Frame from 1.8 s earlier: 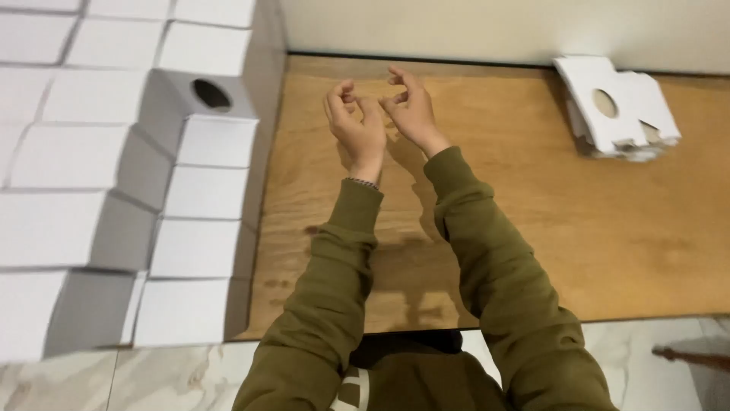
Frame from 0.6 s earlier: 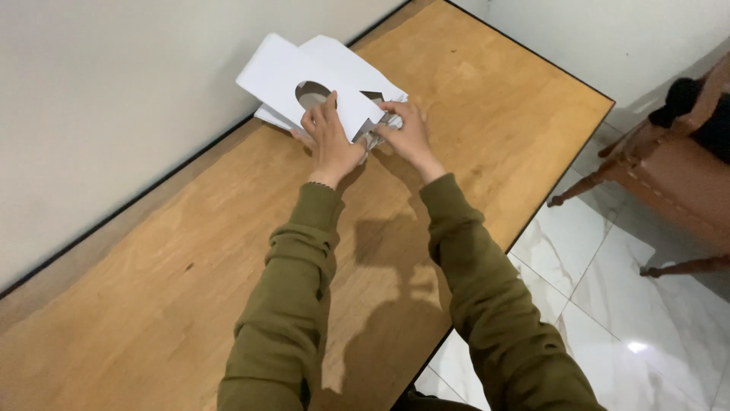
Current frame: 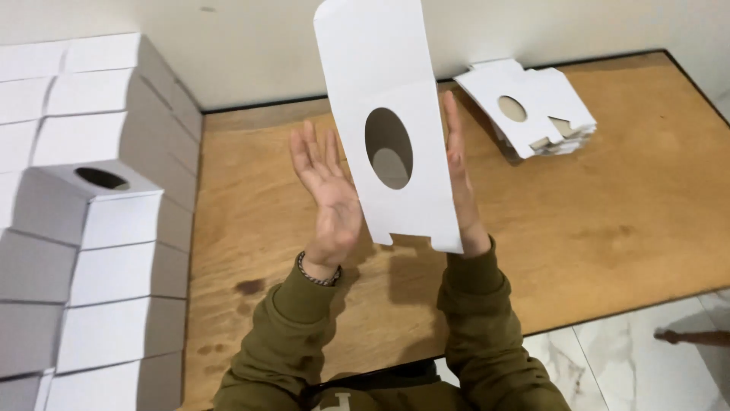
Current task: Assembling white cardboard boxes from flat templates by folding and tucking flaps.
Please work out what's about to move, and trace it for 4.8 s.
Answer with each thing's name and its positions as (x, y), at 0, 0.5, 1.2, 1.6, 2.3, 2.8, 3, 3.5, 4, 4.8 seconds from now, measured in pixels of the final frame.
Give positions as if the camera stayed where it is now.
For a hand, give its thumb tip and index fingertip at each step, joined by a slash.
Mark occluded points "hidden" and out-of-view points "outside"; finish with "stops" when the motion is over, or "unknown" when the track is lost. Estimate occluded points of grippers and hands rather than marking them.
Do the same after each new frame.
white cardboard box template with oval window: (390, 131) (160, 233) (195, 237) (140, 244) (85, 249) (112, 249) (153, 249) (193, 248) (193, 242) (158, 257)
left hand: (334, 216)/(282, 139) (304, 319)/(224, 180) (272, 266)/(279, 217) (245, 257)/(235, 187) (220, 228)/(209, 174) (245, 227)/(242, 172) (271, 241)/(272, 193) (301, 268)/(294, 198) (300, 259)/(286, 193) (278, 227)/(252, 181)
right hand: (457, 154)/(441, 92) (339, 245)/(323, 174) (327, 231)/(355, 152) (315, 247)/(345, 146) (347, 244)/(337, 153) (309, 253)/(331, 164) (315, 246)/(328, 170) (328, 230)/(336, 192) (337, 208)/(345, 187) (311, 265)/(309, 201)

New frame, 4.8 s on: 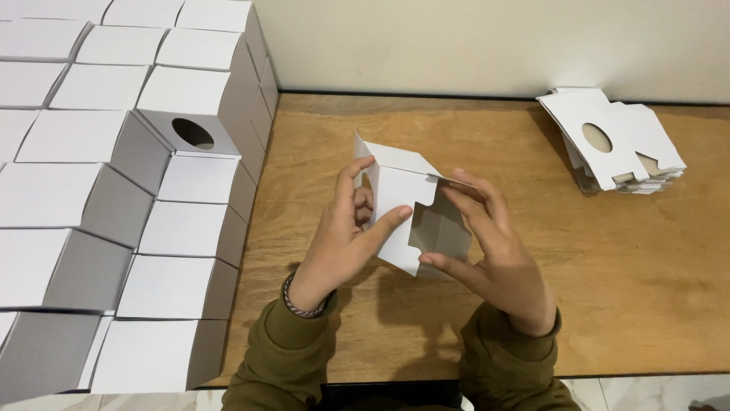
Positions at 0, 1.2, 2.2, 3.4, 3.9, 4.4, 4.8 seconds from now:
white cardboard box template with oval window: (413, 205) (407, 201) (414, 208) (405, 199) (401, 207) (398, 218) (398, 219)
left hand: (404, 211)/(374, 160) (346, 211)/(364, 148) (421, 231)/(369, 151) (377, 208)/(347, 145) (383, 229)/(351, 139) (384, 244)/(407, 170) (385, 235)/(399, 164)
right hand: (426, 257)/(442, 189) (403, 257)/(450, 192) (442, 247)/(454, 195) (445, 225)/(443, 232) (443, 225)/(439, 204) (432, 214)/(444, 208) (420, 220)/(424, 200)

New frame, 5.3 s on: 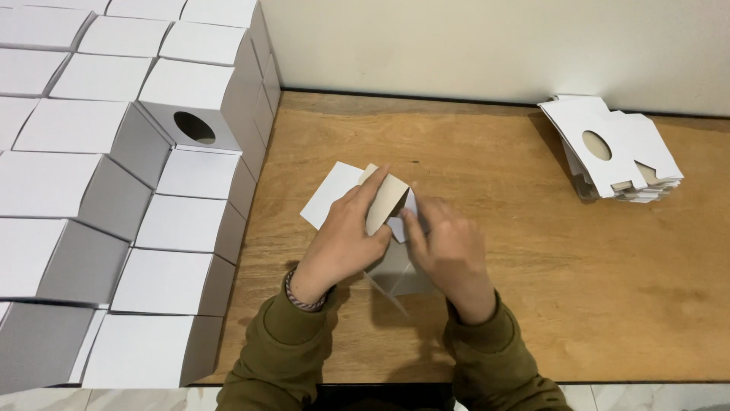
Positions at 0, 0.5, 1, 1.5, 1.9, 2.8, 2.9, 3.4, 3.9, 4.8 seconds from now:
white cardboard box template with oval window: (386, 226) (387, 233) (372, 231) (392, 241) (424, 200) (404, 201) (410, 191) (430, 285) (423, 277) (403, 216)
left hand: (384, 225)/(386, 159) (367, 225)/(356, 163) (375, 231)/(380, 170) (386, 226)/(366, 168) (386, 230)/(370, 193) (336, 171)/(322, 139) (336, 174)/(319, 142) (315, 169)/(347, 149) (417, 309)/(428, 187) (384, 213)/(378, 154)
right hand: (404, 210)/(413, 201) (421, 224)/(428, 175) (413, 215)/(405, 226) (427, 209)/(434, 241) (477, 188)/(479, 233) (448, 216)/(448, 190) (461, 201)/(462, 178) (457, 237)/(453, 231) (438, 256)/(448, 253) (454, 197)/(479, 167)

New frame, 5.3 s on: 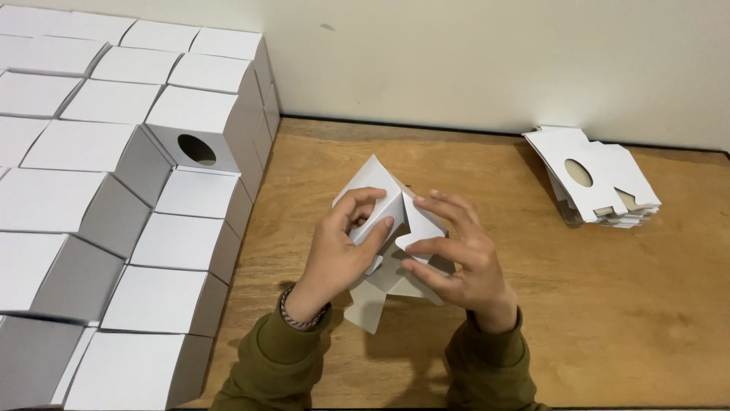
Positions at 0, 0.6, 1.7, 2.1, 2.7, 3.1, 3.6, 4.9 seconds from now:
white cardboard box template with oval window: (390, 234) (372, 230) (385, 236) (396, 226) (380, 228) (393, 233) (378, 209) (370, 208)
left hand: (388, 221)/(382, 192) (384, 236)/(388, 215) (371, 235)/(368, 202) (394, 252)/(380, 203) (376, 229)/(340, 181) (387, 215)/(360, 181) (358, 212)/(319, 165) (372, 244)/(349, 174)
right hand: (403, 256)/(409, 249) (396, 248)/(395, 241) (407, 250)/(417, 224) (427, 244)/(445, 219) (425, 231)/(432, 234) (440, 220)/(446, 217) (416, 278)/(423, 233) (376, 263)/(391, 236)

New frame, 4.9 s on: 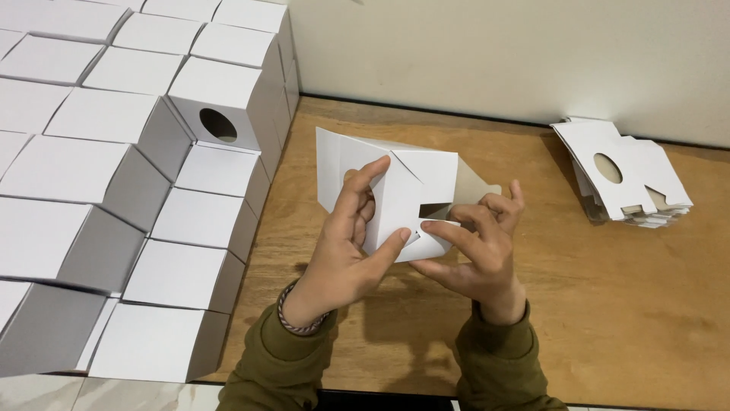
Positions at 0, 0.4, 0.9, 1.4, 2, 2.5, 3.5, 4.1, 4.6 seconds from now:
white cardboard box template with oval window: (405, 196) (410, 194) (411, 168) (470, 172) (462, 193) (464, 196) (459, 202) (451, 198) (453, 197)
left hand: (406, 233)/(388, 160) (419, 256)/(384, 152) (407, 230)/(334, 148) (466, 251)/(393, 164) (458, 219)/(427, 191) (466, 231)/(436, 200) (460, 229)/(419, 195) (456, 238)/(406, 196) (453, 236)/(408, 190)
right hand: (404, 253)/(423, 226) (421, 260)/(440, 223) (503, 249)/(592, 208) (518, 216)/(580, 183) (537, 249)/(508, 211) (495, 247)/(508, 216) (474, 222)/(477, 214) (496, 230)/(478, 216) (495, 230)/(501, 205)

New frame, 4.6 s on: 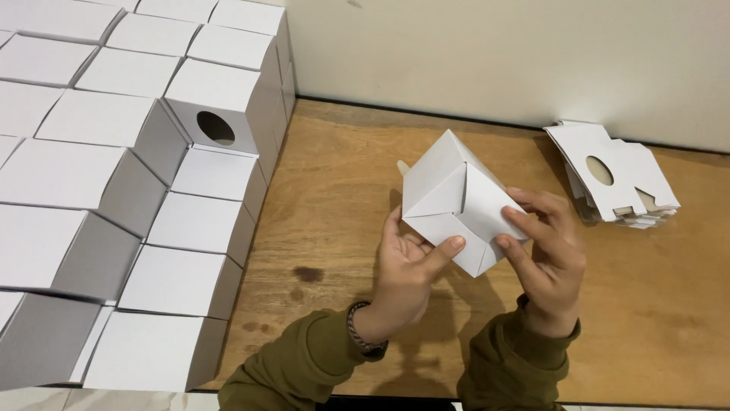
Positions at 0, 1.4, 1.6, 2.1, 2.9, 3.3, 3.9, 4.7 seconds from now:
white cardboard box template with oval window: (459, 202) (437, 185) (442, 185) (438, 160) (477, 213) (466, 233) (454, 237) (443, 256)
left hand: (460, 242)/(412, 195) (441, 224)/(405, 167) (449, 226)/(403, 152) (431, 227)/(393, 157) (431, 269)/(429, 194) (436, 304)/(425, 249) (430, 304)/(402, 260) (419, 312)/(422, 270)
right hand: (500, 235)/(506, 211) (466, 217)/(481, 201) (462, 231)/(485, 206) (484, 231)/(482, 203) (486, 276)/(538, 205) (468, 299)/(487, 249) (461, 311)/(486, 248) (451, 321)/(452, 254)

